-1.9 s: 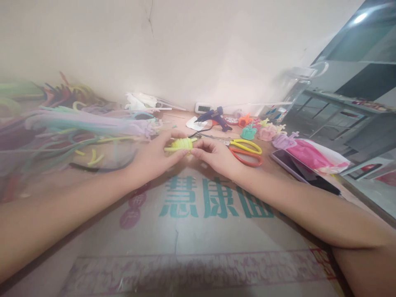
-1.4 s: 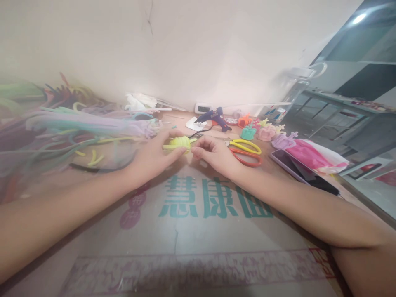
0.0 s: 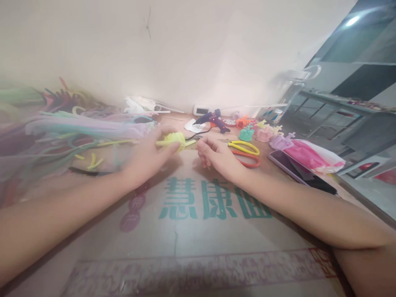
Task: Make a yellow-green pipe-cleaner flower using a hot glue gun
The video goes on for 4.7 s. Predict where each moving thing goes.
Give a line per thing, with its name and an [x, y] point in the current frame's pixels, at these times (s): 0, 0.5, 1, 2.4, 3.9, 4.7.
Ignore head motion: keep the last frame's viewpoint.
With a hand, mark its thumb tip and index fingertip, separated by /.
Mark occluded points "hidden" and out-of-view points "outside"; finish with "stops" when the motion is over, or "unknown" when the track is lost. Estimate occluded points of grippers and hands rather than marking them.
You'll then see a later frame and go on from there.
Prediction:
yellow-green pipe-cleaner flower: [175, 140] [183, 148] [181, 147] [182, 146] [189, 153] [187, 156]
left hand: [181, 143]/[178, 133] [187, 155]/[185, 142] unknown
right hand: [194, 142]/[196, 152] [187, 157]/[191, 162] [187, 157]/[191, 161] [186, 162]/[189, 164] [189, 159]/[190, 149] [186, 162]/[189, 153]

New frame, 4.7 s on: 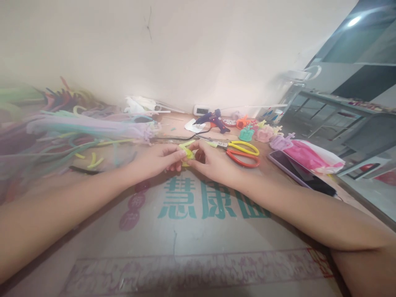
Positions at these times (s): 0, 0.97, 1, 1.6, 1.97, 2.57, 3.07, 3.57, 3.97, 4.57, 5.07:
dark blue hot glue gun: [212, 119] [212, 119] [212, 119] [208, 134] [218, 117] [216, 129] [210, 141] stops
left hand: [189, 153]/[181, 167] [187, 151]/[180, 166] [187, 151]/[180, 166] [187, 152]/[180, 166] [188, 154]/[180, 167] [187, 154]/[179, 166] [180, 152]/[175, 162] [181, 152]/[176, 162] stops
right hand: [185, 162]/[188, 153] [218, 135]/[219, 119] [218, 135]/[219, 119] [217, 137]/[210, 127] [221, 124]/[220, 119] [211, 142]/[211, 145] [215, 141]/[214, 157] [216, 137]/[219, 153] [216, 139]/[221, 155] stops

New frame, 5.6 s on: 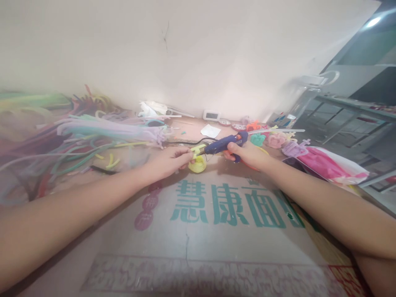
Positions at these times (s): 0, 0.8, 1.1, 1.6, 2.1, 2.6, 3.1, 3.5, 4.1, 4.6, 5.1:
dark blue hot glue gun: [225, 144] [225, 144] [225, 144] [224, 144] [225, 143] [234, 121] [238, 118] [231, 127] stops
left hand: [194, 154]/[186, 166] [193, 155]/[185, 166] [193, 154]/[185, 165] [193, 154]/[185, 165] [193, 154]/[185, 165] [194, 153]/[184, 166] [194, 154]/[184, 166] [194, 154]/[184, 166] [194, 154]/[185, 166] [197, 157]/[189, 169] [199, 156]/[196, 164]
right hand: [227, 143]/[233, 158] [227, 142]/[233, 157] [227, 143]/[233, 157] [228, 142]/[232, 158] [227, 142]/[232, 158] [235, 121]/[231, 137] [234, 129]/[235, 128] [235, 136]/[235, 129] [239, 140]/[240, 140] [197, 177]/[194, 145] [202, 166]/[196, 153]

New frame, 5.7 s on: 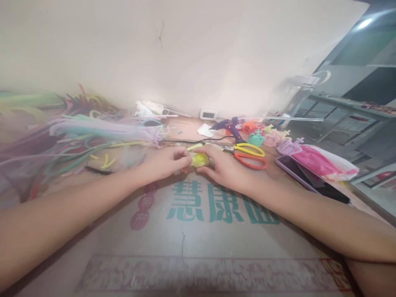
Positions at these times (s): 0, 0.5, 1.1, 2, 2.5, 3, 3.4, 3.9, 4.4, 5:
left hand: [190, 161]/[186, 168] [190, 163]/[186, 169] [189, 166]/[185, 169] [196, 156]/[189, 165] [192, 147]/[193, 148] [190, 147]/[185, 158] [194, 156]/[197, 144] [196, 164]/[202, 144] [194, 154]/[192, 156] [195, 156]/[199, 149]

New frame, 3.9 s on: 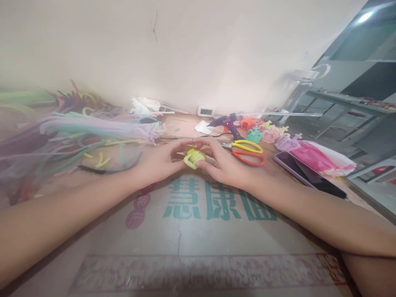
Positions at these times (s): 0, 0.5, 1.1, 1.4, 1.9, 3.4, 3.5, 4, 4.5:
left hand: [194, 162]/[199, 142] [191, 151]/[190, 153] [192, 154]/[197, 146] [191, 152]/[193, 147] [192, 149]/[192, 147] [195, 156]/[193, 148] [195, 157]/[193, 149] [195, 161]/[195, 146] [193, 157]/[189, 147]
right hand: [197, 163]/[192, 143] [197, 165]/[186, 151] [198, 163]/[189, 147] [198, 157]/[199, 146] [200, 156]/[197, 154] [197, 161]/[197, 166] [198, 162]/[198, 168] [198, 151]/[200, 157] [196, 154]/[197, 156]

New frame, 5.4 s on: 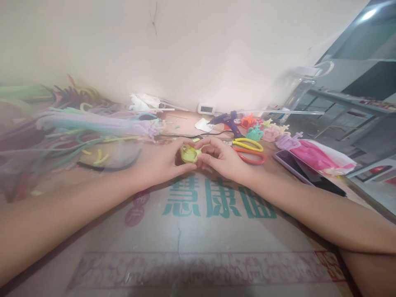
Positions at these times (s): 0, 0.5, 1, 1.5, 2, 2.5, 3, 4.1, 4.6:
left hand: [195, 166]/[194, 148] [194, 163]/[191, 151] [195, 164]/[193, 151] [195, 163]/[193, 151] [195, 165]/[194, 147] [195, 160]/[191, 139] [192, 159]/[197, 139] [195, 161]/[194, 139] [191, 158]/[191, 134]
right hand: [196, 157]/[196, 150] [195, 161]/[197, 156] [195, 161]/[196, 156] [197, 160]/[197, 157] [197, 158]/[196, 151] [196, 152]/[200, 156] [196, 156]/[195, 159] [198, 151]/[200, 156] [197, 149]/[201, 157]

